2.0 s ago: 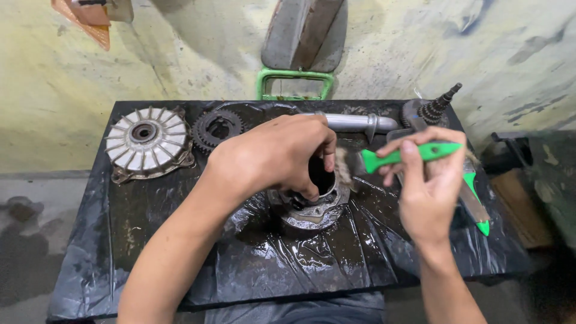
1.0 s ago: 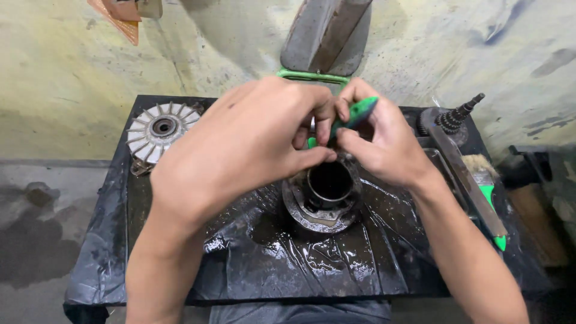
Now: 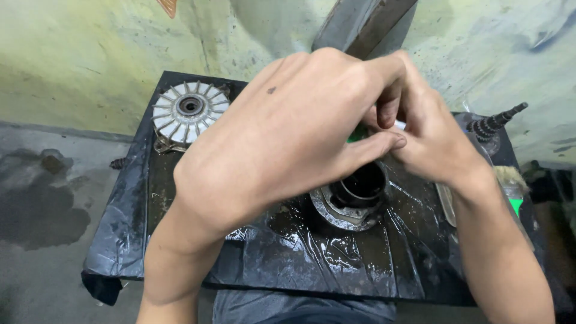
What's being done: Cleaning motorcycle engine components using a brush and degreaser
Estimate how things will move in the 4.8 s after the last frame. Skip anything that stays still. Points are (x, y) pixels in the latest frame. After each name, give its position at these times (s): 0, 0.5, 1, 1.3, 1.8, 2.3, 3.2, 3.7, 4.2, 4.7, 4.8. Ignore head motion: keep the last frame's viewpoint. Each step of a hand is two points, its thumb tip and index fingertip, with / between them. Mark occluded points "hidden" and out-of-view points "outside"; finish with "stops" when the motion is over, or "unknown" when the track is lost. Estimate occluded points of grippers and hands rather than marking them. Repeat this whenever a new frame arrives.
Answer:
green-handled paintbrush: (358, 133) (423, 128) (438, 142) (456, 158) (448, 167) (456, 189) (485, 267) (492, 268) (497, 260) (448, 273) (432, 275)
left hand: (391, 138)/(370, 107) (370, 195)/(371, 158) (360, 207)/(359, 157) (359, 207)/(354, 163) (360, 205)/(353, 163) (364, 214)/(374, 159) (374, 213)/(365, 159) (385, 201)/(385, 173) (415, 191)/(386, 152) (404, 192)/(392, 157) (403, 190)/(392, 158)
right hand: (372, 122)/(380, 102) (424, 101)/(437, 92) (447, 134)/(460, 133) (473, 152)/(491, 148) (462, 166)/(474, 166) (476, 190)/(491, 192) (508, 283)/(522, 287) (516, 285)/(524, 285) (519, 274)/(528, 276) (458, 295)/(468, 296) (444, 302)/(456, 302)

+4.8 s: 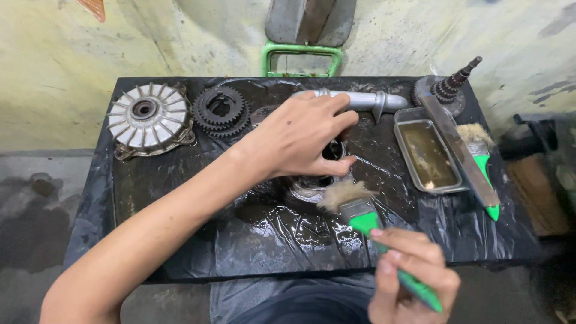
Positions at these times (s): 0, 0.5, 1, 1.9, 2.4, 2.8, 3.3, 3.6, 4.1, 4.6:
green-handled paintbrush: (378, 238) (359, 243) (311, 240) (271, 219) (261, 202) (267, 230) (264, 232) (252, 201) (263, 211) (267, 216)
left hand: (354, 161)/(339, 130) (322, 173)/(332, 131) stops
right hand: (389, 262)/(401, 260) (371, 269)/(379, 268) (315, 270)/(323, 265) (278, 255)/(263, 241) (269, 241)/(247, 220) (272, 273)/(255, 255) (268, 272)/(252, 255) (264, 241)/(235, 216) (269, 241)/(255, 231) (281, 252)/(257, 241)

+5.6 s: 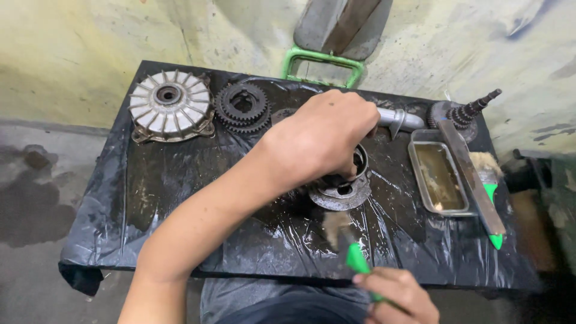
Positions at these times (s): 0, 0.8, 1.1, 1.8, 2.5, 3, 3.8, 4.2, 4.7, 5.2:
green-handled paintbrush: (362, 265) (342, 247) (402, 260) (426, 232) (437, 184) (443, 194) (459, 231) (462, 196) (443, 219) (439, 188)
metal engine cylinder block: (337, 178) (339, 177) (338, 178) (340, 175) (342, 177) (348, 175) (351, 175) (348, 173) stops
left hand: (348, 177)/(345, 142) (347, 177)/(362, 134) (348, 177)/(360, 136) (346, 172)/(364, 136) (349, 175)/(364, 136) (351, 177)/(371, 131) (363, 189)/(356, 135) (350, 187)/(344, 152) (319, 182)/(358, 142) (335, 189)/(345, 136)
right hand: (364, 307)/(378, 313) (357, 278)/(351, 274) (427, 289)/(431, 283) (457, 237)/(469, 239) (466, 189)/(472, 189) (469, 202)/(476, 200) (486, 249)/(475, 244) (483, 210)/(482, 208) (460, 229)/(454, 228) (455, 200)/(452, 201)

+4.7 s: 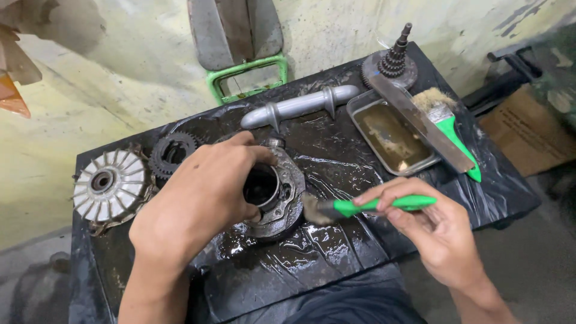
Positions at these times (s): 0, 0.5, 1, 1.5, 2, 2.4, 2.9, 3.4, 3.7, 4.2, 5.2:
green-handled paintbrush: (367, 206) (356, 174) (360, 209) (352, 220) (309, 281) (352, 191) (334, 167) (324, 258) (313, 249) (343, 174) (344, 237)
left hand: (248, 214)/(268, 158) (264, 215)/(252, 159) (266, 217)/(251, 175) (263, 213)/(237, 179) (266, 214)/(242, 178) (263, 210)/(236, 182) (267, 213)/(237, 180) (262, 209)/(237, 180) (264, 214)/(238, 179) (264, 212)/(236, 183) (263, 214)/(231, 185)
right hand: (386, 210)/(381, 211) (376, 180)/(373, 182) (377, 217)/(374, 226) (369, 230)/(364, 236) (323, 300)/(320, 312) (370, 200)/(369, 203) (344, 180)/(330, 163) (330, 266)/(323, 258) (322, 253)/(314, 248) (349, 181)/(344, 176) (351, 244)/(343, 239)

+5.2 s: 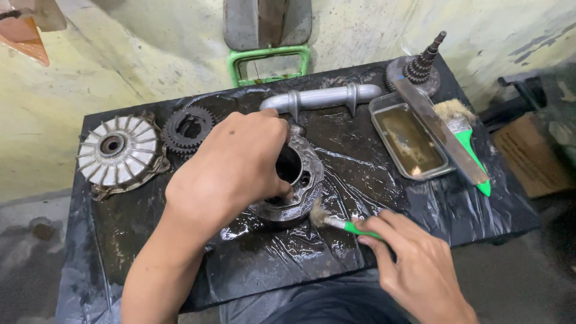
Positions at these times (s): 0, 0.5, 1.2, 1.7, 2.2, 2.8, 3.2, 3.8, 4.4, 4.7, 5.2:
green-handled paintbrush: (360, 229) (353, 226) (348, 146) (361, 222) (361, 224) (455, 139) (467, 132) (454, 127) (398, 164) (353, 238) (349, 215)
left hand: (284, 196)/(259, 162) (287, 196)/(265, 158) (283, 192)/(264, 159) (283, 192)/(266, 159) (284, 192)/(266, 158) (299, 203)/(276, 147) (320, 196)/(282, 142) (297, 208)/(285, 158) (331, 177)/(282, 147) (300, 185)/(275, 141) (299, 188)/(274, 140)
right hand: (366, 237)/(360, 231) (359, 233)/(351, 226) (354, 154)/(349, 145) (368, 228)/(357, 220) (367, 230)/(358, 220) (472, 160)/(469, 121) (482, 117)/(520, 105) (467, 112)/(489, 109) (413, 166)/(430, 166) (361, 241)/(363, 262) (361, 229)/(359, 238)

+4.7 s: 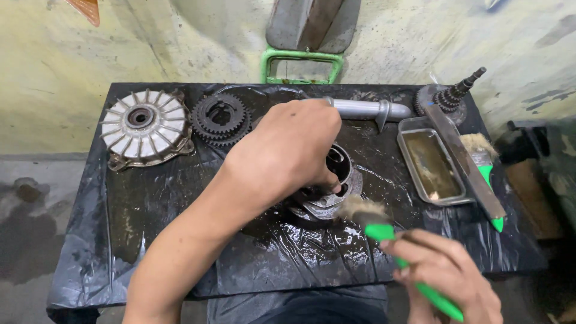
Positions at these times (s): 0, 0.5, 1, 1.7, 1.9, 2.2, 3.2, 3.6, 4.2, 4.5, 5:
green-handled paintbrush: (396, 252) (392, 228) (401, 224) (405, 186) (417, 242) (406, 207) (400, 159) (404, 160) (314, 138) (310, 111) (311, 102)
left hand: (334, 191)/(318, 143) (334, 194)/(317, 143) (336, 194)/(316, 145) (338, 194)/(316, 144) (335, 190)/(314, 147) (338, 193)/(315, 148) (340, 193)/(321, 141) (340, 191)/(323, 143) (297, 162)/(272, 150) (297, 168)/(283, 146) (295, 165)/(286, 144)
right hand: (405, 256)/(403, 277) (403, 244)/(399, 253) (409, 242)/(412, 251) (415, 200)/(418, 210) (427, 259)/(441, 272) (417, 223)/(424, 235) (411, 168)/(426, 170) (418, 165)/(437, 167) (305, 138)/(309, 124) (292, 99)/(304, 85) (308, 76)/(322, 67)

